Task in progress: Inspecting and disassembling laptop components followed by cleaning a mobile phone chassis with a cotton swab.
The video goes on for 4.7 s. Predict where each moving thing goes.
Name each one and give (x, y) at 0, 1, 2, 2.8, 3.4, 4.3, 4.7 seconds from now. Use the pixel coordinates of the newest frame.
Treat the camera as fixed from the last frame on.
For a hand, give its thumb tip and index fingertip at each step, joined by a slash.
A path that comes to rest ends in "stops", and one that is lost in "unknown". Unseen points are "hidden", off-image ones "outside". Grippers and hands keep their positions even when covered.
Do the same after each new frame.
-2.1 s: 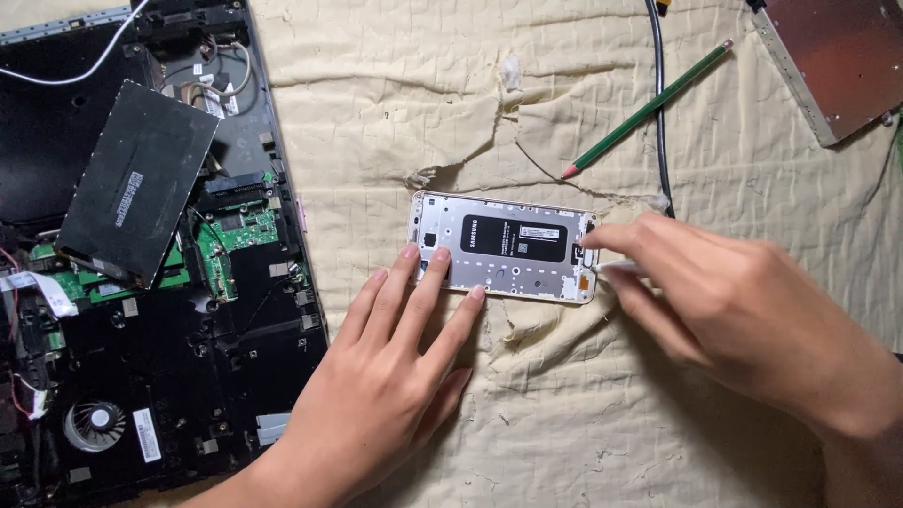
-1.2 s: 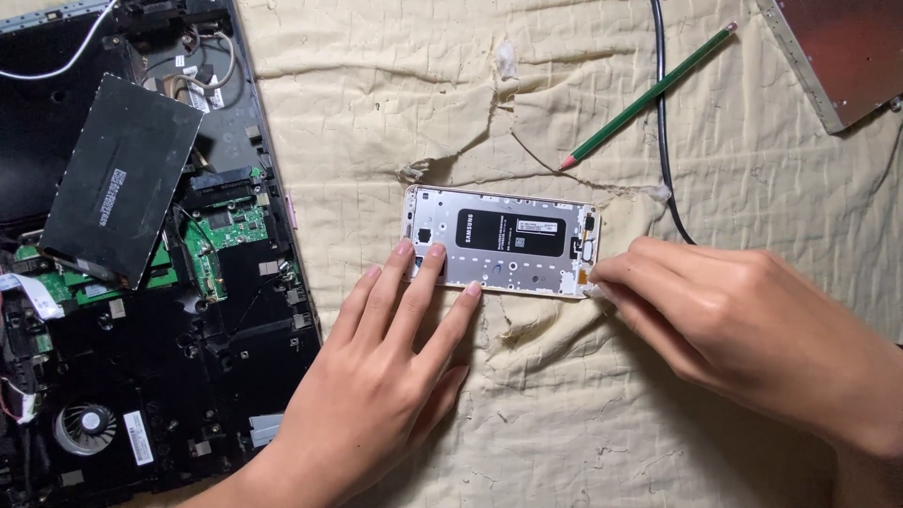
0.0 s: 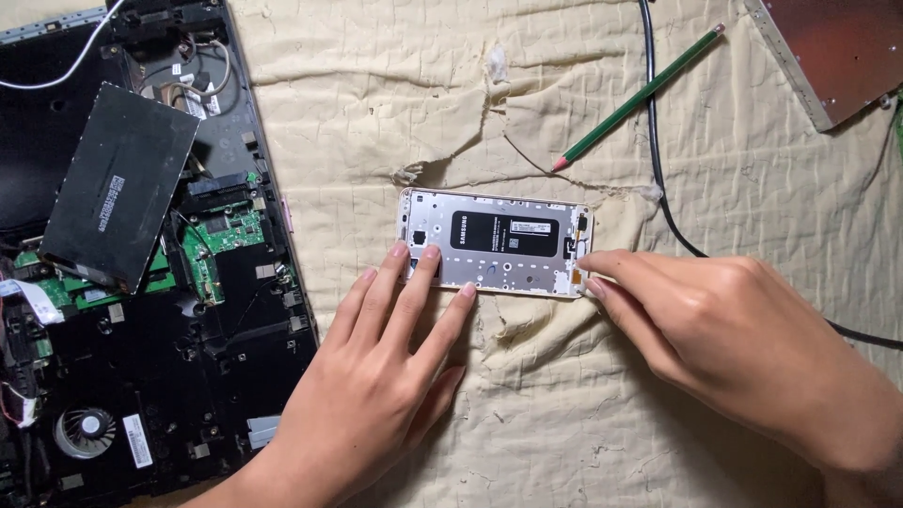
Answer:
right hand: (596, 305)/(583, 265) (593, 323)/(567, 281) (589, 305)/(590, 285) (586, 298)/(592, 269) (598, 310)/(593, 289) (596, 302)/(592, 278) (601, 304)/(585, 280)

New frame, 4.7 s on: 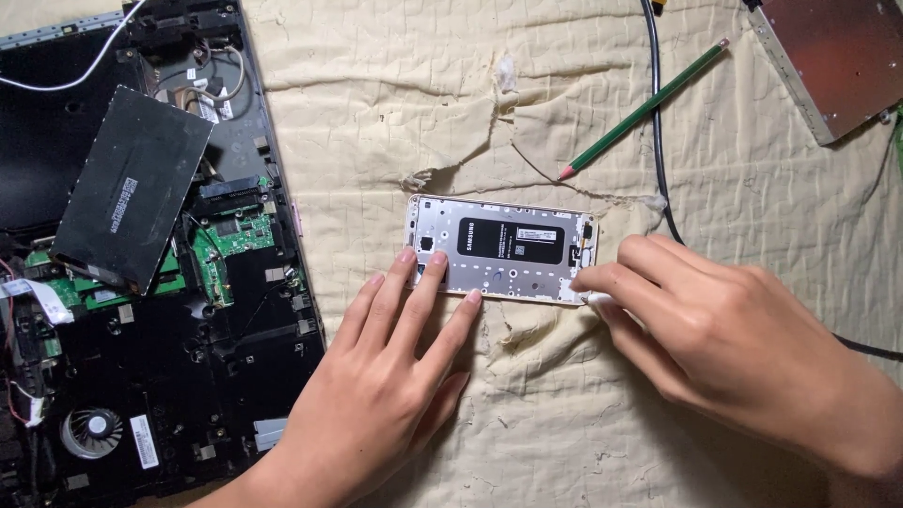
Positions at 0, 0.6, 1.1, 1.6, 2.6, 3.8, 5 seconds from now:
small white screwdriver: (601, 298) (613, 297) (666, 244) (663, 213) (656, 216) (634, 201) (651, 197)
right hand: (606, 309)/(590, 286) (607, 321)/(590, 282) (639, 263)/(628, 234) (641, 217)/(632, 204) (636, 219)/(619, 200) (606, 207)/(591, 173) (624, 196)/(608, 167)

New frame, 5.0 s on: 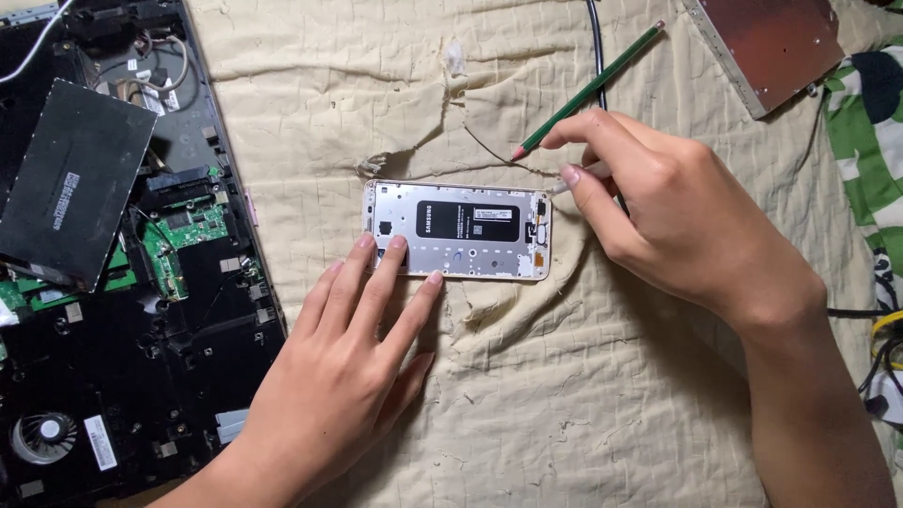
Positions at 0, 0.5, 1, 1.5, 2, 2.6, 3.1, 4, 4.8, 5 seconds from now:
Samsung phone chassis: (459, 231) (458, 231) (457, 231) (457, 232) (457, 232) (458, 230) (459, 230) (461, 231) (474, 243) (480, 271)
small white screwdriver: (593, 172) (588, 174) (588, 175) (586, 177) (588, 175) (612, 162) (599, 168) (553, 196) hidden hidden
right hand: (568, 173)/(552, 146) (560, 178)/(545, 150) (560, 180)/(544, 153) (558, 180)/(541, 153) (560, 179)/(542, 150) (584, 161)/(585, 122) (569, 194)/(570, 177) (573, 185)/(562, 212) (587, 215)/(559, 203) (591, 245)/(563, 253)

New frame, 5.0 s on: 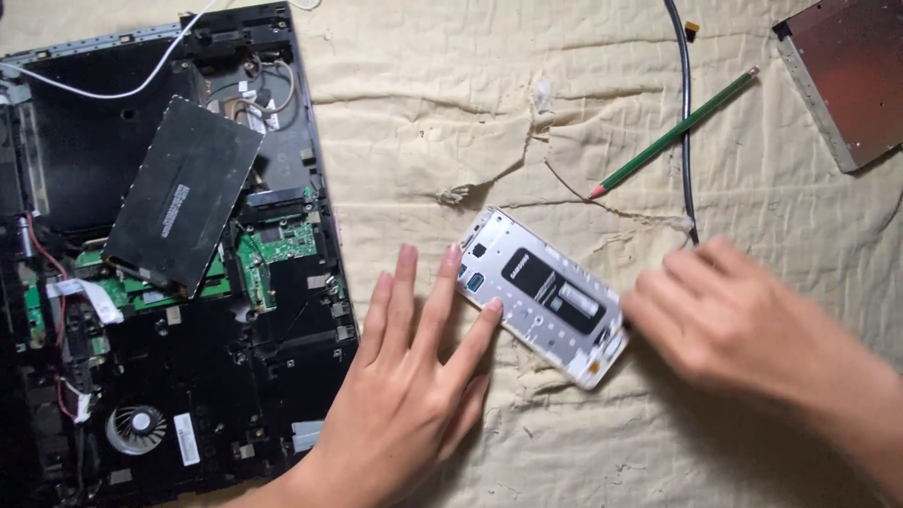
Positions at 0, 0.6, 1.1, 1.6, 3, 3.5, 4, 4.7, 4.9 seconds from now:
Samsung phone chassis: (543, 298) (477, 384) (475, 389) (475, 389) (475, 389) (475, 389) (476, 388) (535, 248) (538, 248)
small white screwdriver: hidden hidden hidden (452, 59) (440, 73) (526, 166) (529, 287) (745, 149) (702, 277)
left hand: (493, 378)/(502, 299) (380, 344)/(364, 251) (387, 362)/(395, 261) (444, 339)/(444, 262) (422, 213)/(415, 125) (379, 198)/(361, 99) (405, 302)/(440, 313) (469, 360)/(509, 318) (479, 380)/(514, 320)
right hand: (663, 284)/(633, 289) (457, 499)/(468, 506) (447, 104)/(462, 115) (412, 60)/(453, 88) (403, 65)/(452, 111) (499, 172)/(539, 188) (496, 325)/(531, 315) (666, 140)/(666, 113) (631, 278)/(636, 242)

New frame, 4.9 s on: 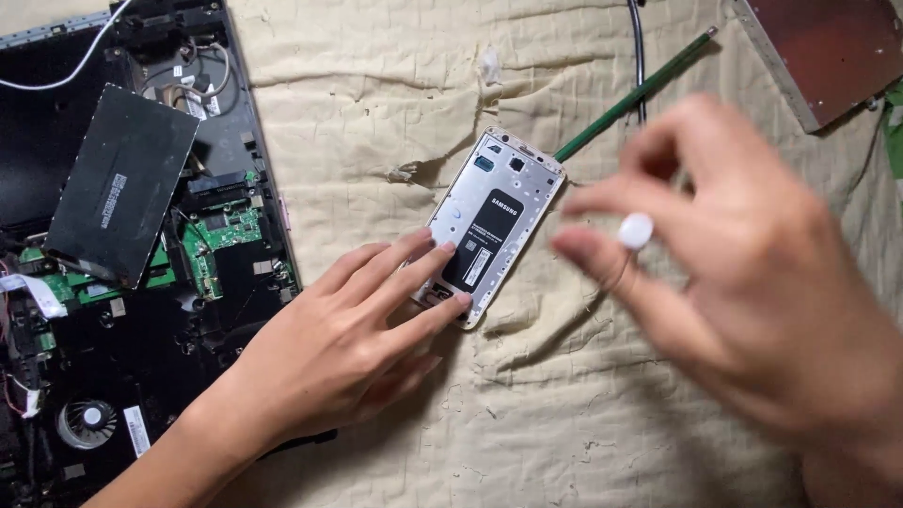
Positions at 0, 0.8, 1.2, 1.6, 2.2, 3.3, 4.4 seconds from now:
left hand: (434, 364)/(464, 301) (426, 354)/(464, 301) (424, 354)/(458, 302) (423, 354)/(459, 302) (418, 352)/(464, 298) (396, 347)/(450, 302) (403, 344)/(450, 300)
right hand: (558, 244)/(569, 210) (480, 299)/(513, 301) (495, 303)/(531, 313) (483, 291)/(519, 312) (474, 303)/(518, 315) (474, 295)/(467, 290) (491, 306)/(479, 293)

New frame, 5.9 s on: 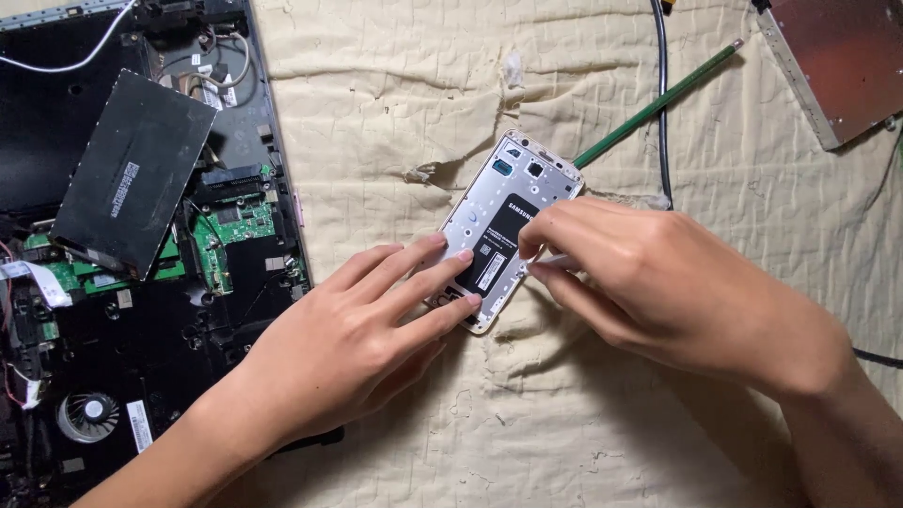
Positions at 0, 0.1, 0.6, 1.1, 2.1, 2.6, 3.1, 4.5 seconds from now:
small white screwdriver: (553, 260) (556, 256) (556, 245) (561, 252) (545, 260) (537, 264) (540, 248) (528, 254)
right hand: (533, 279)/(536, 264) (534, 275)/(538, 261) (537, 266)/(542, 254) (536, 272)/(544, 259) (546, 286)/(478, 241) (527, 276)/(509, 232) (530, 274)/(523, 231) (527, 274)/(523, 247)

